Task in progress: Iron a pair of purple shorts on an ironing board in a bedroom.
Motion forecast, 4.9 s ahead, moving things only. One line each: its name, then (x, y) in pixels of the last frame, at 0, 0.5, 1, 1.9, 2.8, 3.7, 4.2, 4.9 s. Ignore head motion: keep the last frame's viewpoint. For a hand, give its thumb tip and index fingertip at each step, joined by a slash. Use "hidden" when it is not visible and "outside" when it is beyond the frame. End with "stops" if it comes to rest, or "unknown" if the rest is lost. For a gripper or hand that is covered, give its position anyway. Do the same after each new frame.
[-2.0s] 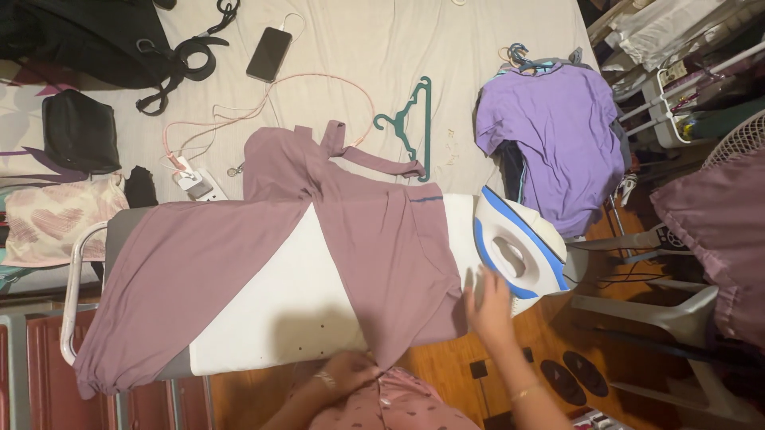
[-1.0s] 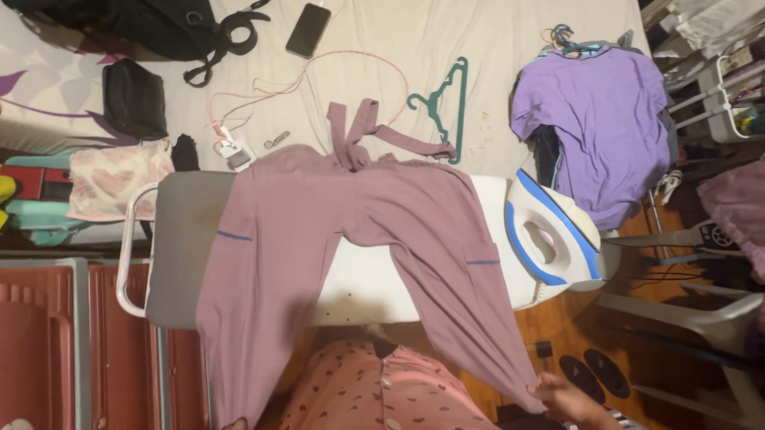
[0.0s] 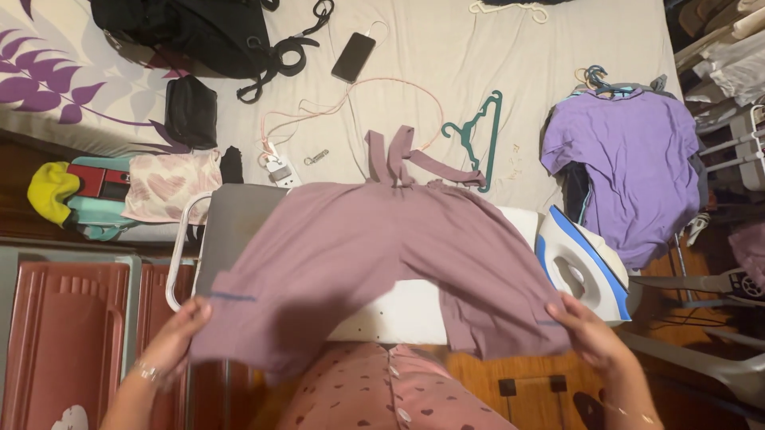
mauve purple shorts: (394, 245) (390, 268) (400, 262) (397, 276) (492, 411) (405, 291) (416, 293) (431, 297)
blue and white iron: (581, 270) (581, 270) (581, 270) (581, 270) (581, 270) (581, 270) (581, 270) (568, 283)
left hand: (210, 305)/(214, 310) (224, 321)/(215, 327) (340, 198)/(334, 199) (348, 278)/(364, 248) (281, 423)/(322, 393) (340, 259)/(322, 242) (319, 311)/(305, 307) (342, 268)/(335, 266)
right hand: (549, 306)/(547, 296) (531, 350)/(533, 345) (479, 237)/(476, 240) (506, 313)/(496, 303) outside (471, 248)/(490, 222) (388, 240)/(406, 198) (541, 291)/(556, 281)

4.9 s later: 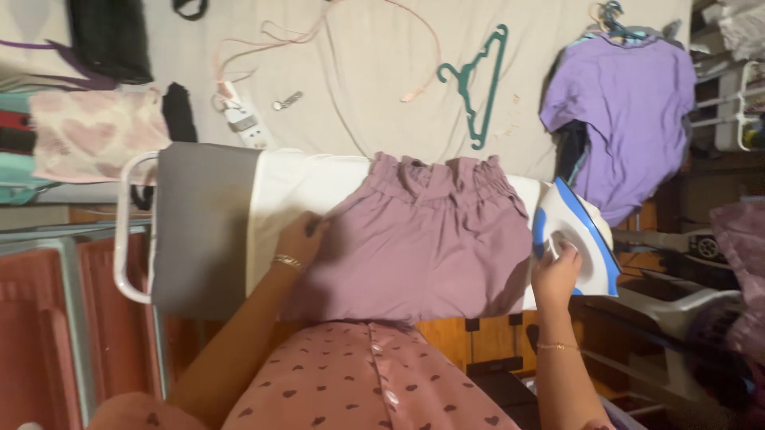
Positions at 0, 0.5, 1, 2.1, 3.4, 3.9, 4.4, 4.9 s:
mauve purple shorts: (421, 248) (421, 249) (405, 236) (411, 224) (402, 233) (401, 235) (400, 239) (409, 237)
blue and white iron: (574, 242) (609, 287) (442, 288) (366, 245) (351, 263) (362, 271) (351, 280) (350, 274)
left hand: (329, 226)/(319, 222) (320, 237)/(308, 231) (375, 178)/(366, 163) (307, 249)/(292, 254) (298, 262)/(288, 271) stops
right hand: (541, 247)/(557, 238) (577, 289)/(599, 296) (452, 290)/(450, 317) (371, 232)/(386, 259) (355, 257)/(372, 271) (367, 260)/(382, 280) (352, 279)/(367, 288) (353, 269)/(373, 280)

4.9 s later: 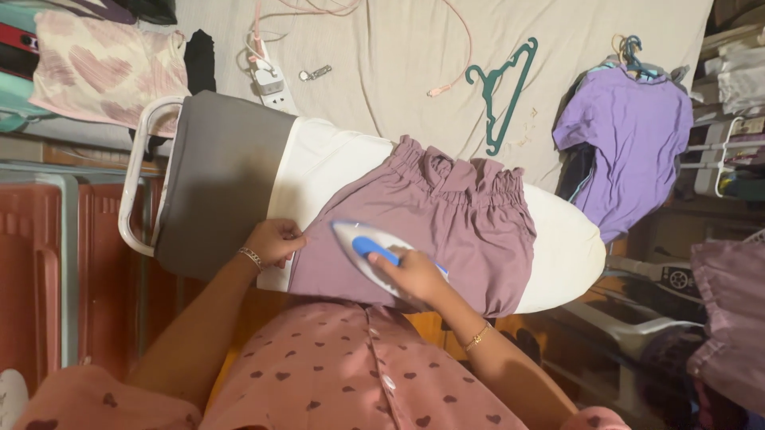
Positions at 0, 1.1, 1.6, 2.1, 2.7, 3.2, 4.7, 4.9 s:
mauve purple shorts: (424, 233) (421, 227) (419, 231) (391, 239) (418, 231) stops
blue and white iron: (382, 258) (385, 230) (355, 243) (414, 233) (387, 247) (357, 244) (360, 237) (381, 250)
right hand: (375, 254)/(387, 269) (381, 216)/(397, 249) (349, 233)/(371, 265) (414, 212)/(422, 250) (380, 238)/(393, 268) (351, 237)/(368, 262) (349, 228)/(365, 263) (370, 237)/(381, 256)

